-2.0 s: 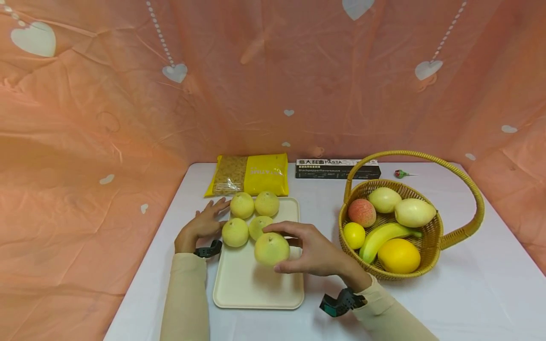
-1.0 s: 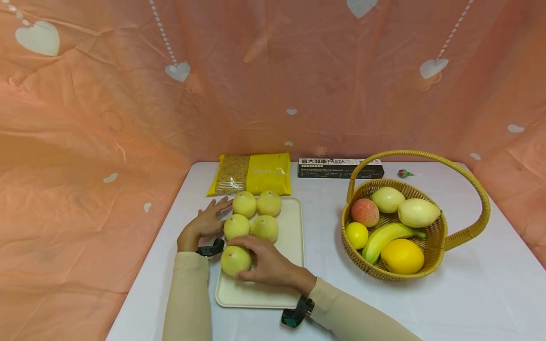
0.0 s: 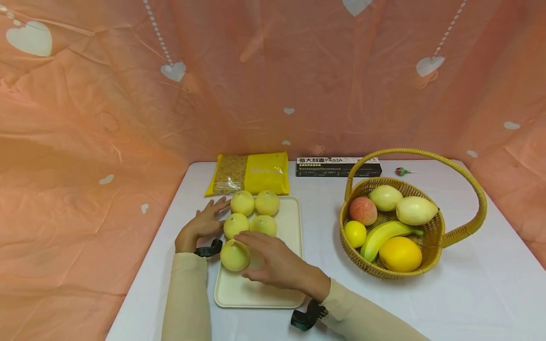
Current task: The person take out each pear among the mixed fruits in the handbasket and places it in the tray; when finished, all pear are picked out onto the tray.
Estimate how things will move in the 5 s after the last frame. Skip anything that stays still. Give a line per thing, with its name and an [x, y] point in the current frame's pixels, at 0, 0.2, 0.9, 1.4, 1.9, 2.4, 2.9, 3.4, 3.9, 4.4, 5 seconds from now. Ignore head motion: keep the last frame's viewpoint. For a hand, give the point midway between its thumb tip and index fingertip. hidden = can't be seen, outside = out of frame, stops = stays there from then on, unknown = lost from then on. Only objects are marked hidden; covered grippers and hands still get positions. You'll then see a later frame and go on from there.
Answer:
pale yellow pear: [416, 210] [416, 210] [416, 210] [412, 209] [409, 211] [395, 214] [388, 209] [352, 220] [311, 234] [274, 256] [262, 258]
right hand: [236, 255] [257, 246] [373, 198] [396, 212] [403, 210] [386, 212] [381, 207] [343, 220] [301, 236] [265, 257] [254, 260]

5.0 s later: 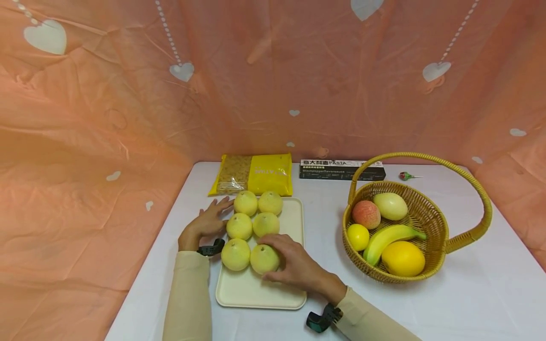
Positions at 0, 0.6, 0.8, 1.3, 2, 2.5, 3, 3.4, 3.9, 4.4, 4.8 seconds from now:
pale yellow pear: [391, 207] [391, 207] [391, 207] [391, 207] [390, 205] [390, 206] [392, 203] [369, 217] [319, 243] [264, 279] [249, 285]
right hand: [257, 260] [263, 254] [280, 244] [353, 205] [379, 200] [382, 206] [381, 201] [358, 216] [309, 245] [255, 284] [239, 291]

